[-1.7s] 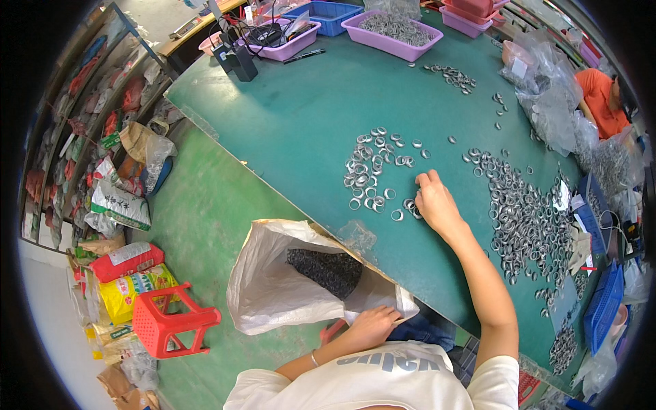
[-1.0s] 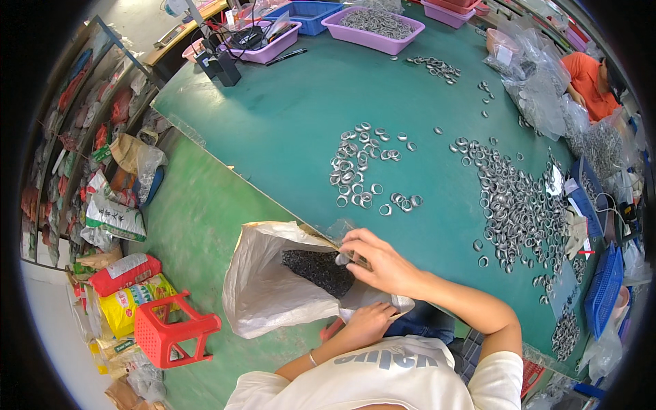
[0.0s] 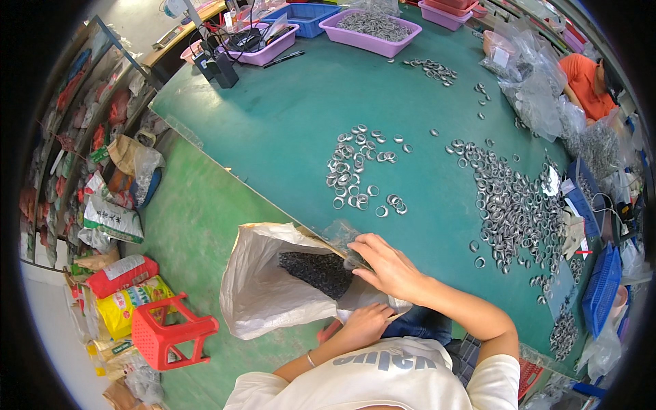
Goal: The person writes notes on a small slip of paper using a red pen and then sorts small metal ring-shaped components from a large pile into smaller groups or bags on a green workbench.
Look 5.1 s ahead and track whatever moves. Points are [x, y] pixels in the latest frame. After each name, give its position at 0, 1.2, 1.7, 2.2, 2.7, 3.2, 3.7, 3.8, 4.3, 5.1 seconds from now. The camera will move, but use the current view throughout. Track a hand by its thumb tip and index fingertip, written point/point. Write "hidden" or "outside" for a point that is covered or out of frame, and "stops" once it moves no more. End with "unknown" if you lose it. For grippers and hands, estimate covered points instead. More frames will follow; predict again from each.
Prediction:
small bunch of metal rings: [397, 204] [338, 267] hidden hidden hidden hidden hidden hidden hidden hidden
small bunch of metal rings: hidden [398, 202] [396, 204] [376, 215] [371, 214] [378, 219] [334, 264] [319, 284] hidden hidden
right hand: [361, 263]/[359, 240] [357, 251]/[355, 230] [401, 206]/[402, 200] [375, 220]/[382, 204] [372, 223]/[375, 214] [380, 233]/[382, 220] [341, 263]/[339, 250] [345, 237]/[343, 224] [380, 202]/[376, 188] [399, 185]/[395, 169]

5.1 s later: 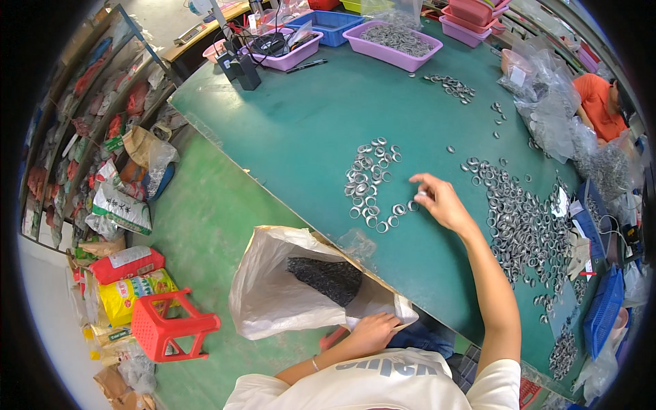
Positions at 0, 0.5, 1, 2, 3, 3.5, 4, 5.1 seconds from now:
small bunch of metal rings: [420, 195] [415, 219] [402, 208] [395, 231] [384, 231] hidden hidden hidden
small bunch of metal rings: hidden hidden hidden hidden hidden hidden [389, 213] [344, 288]
right hand: [416, 198]/[413, 182] [407, 230]/[414, 221] [401, 208]/[403, 200] [396, 231]/[386, 227] [382, 234]/[384, 226] [359, 204]/[364, 181] [392, 219]/[390, 208] [356, 275]/[354, 265]

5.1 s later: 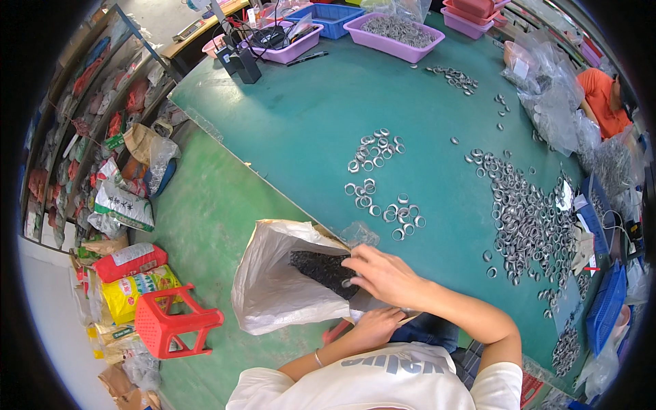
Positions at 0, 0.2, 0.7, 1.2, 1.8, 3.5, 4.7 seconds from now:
small bunch of metal rings: [406, 214] [403, 216] [418, 219] [375, 257] hidden hidden hidden
small bunch of metal rings: hidden hidden [405, 221] [405, 221] [407, 221] [383, 247] hidden
right hand: [359, 269]/[356, 259] [399, 224]/[396, 213] [421, 225]/[425, 219] [380, 262]/[383, 254] [406, 224]/[413, 217] [376, 253]/[383, 242] [379, 232]/[375, 222]

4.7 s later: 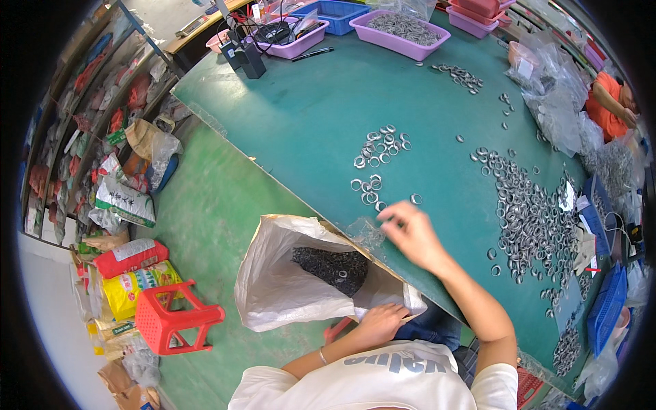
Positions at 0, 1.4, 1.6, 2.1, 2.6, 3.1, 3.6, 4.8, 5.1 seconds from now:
white woven sack: [312, 273] [313, 271] [311, 272] [313, 277] [326, 274] [321, 274] [315, 273] stops
silver metal ring: [375, 181] [375, 181] [377, 183] [452, 224] [583, 342] hidden hidden hidden hidden
small bunch of metal rings: hidden hidden hidden hidden hidden hidden hidden [449, 216] [402, 268]
right hand: [386, 228]/[382, 218] [359, 236]/[359, 228] [380, 190]/[380, 181] [452, 222]/[452, 221] [582, 338]/[581, 339] [551, 256]/[555, 249] [377, 159]/[380, 135] [449, 221]/[452, 214] [402, 272]/[401, 266]

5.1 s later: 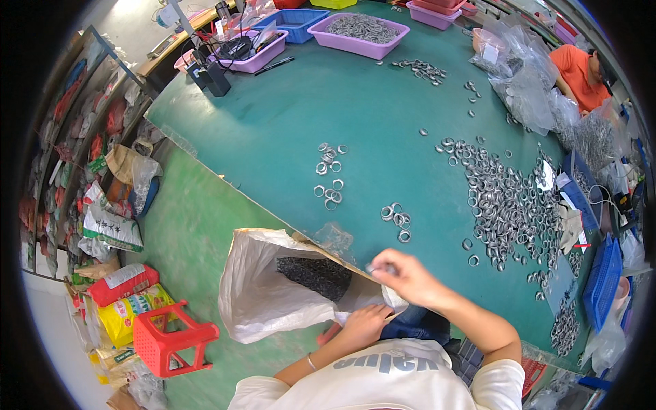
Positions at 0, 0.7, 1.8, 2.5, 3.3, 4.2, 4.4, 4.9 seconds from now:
small bunch of metal rings: [402, 219] [406, 218] [387, 228] [414, 220] [334, 277] hidden hidden hidden
small bunch of metal rings: hidden hidden hidden [405, 236] [405, 236] [393, 231] [343, 271] hidden
right hand: [372, 273]/[372, 267] [406, 222]/[410, 216] [385, 231]/[383, 224] [411, 232]/[419, 225] [372, 255]/[373, 242] [393, 235]/[390, 227] [367, 256]/[360, 240] [387, 216]/[395, 208]

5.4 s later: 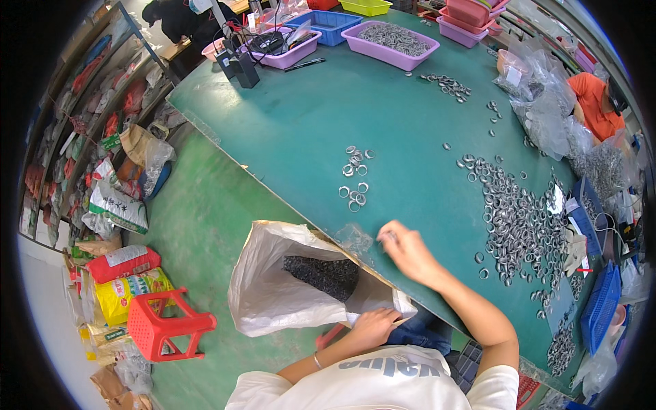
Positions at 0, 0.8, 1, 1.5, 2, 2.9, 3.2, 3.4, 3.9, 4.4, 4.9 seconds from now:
small bunch of metal rings: hidden [392, 198] [365, 203] [342, 272] hidden hidden hidden hidden hidden hidden hidden
small bunch of metal rings: hidden hidden hidden [348, 197] [348, 200] [347, 190] [365, 170] [365, 170] [336, 258] hidden hidden
left hand: [395, 326]/[397, 317] [396, 327]/[398, 318] [395, 327]/[397, 318] [396, 326]/[398, 316] [395, 326]/[397, 319] [398, 325]/[398, 318] [396, 325]/[398, 318] [395, 325]/[398, 318] [397, 326]/[398, 318] [393, 325]/[396, 317] [377, 327]/[377, 322]
right hand: [380, 238]/[380, 236] [382, 199]/[383, 190] [363, 207]/[367, 195] [338, 270]/[340, 257] [348, 210]/[355, 199] [343, 193]/[350, 185] [362, 174]/[368, 166] [363, 174]/[369, 167] [335, 258]/[333, 246] [400, 236]/[399, 223] [503, 293]/[523, 278]

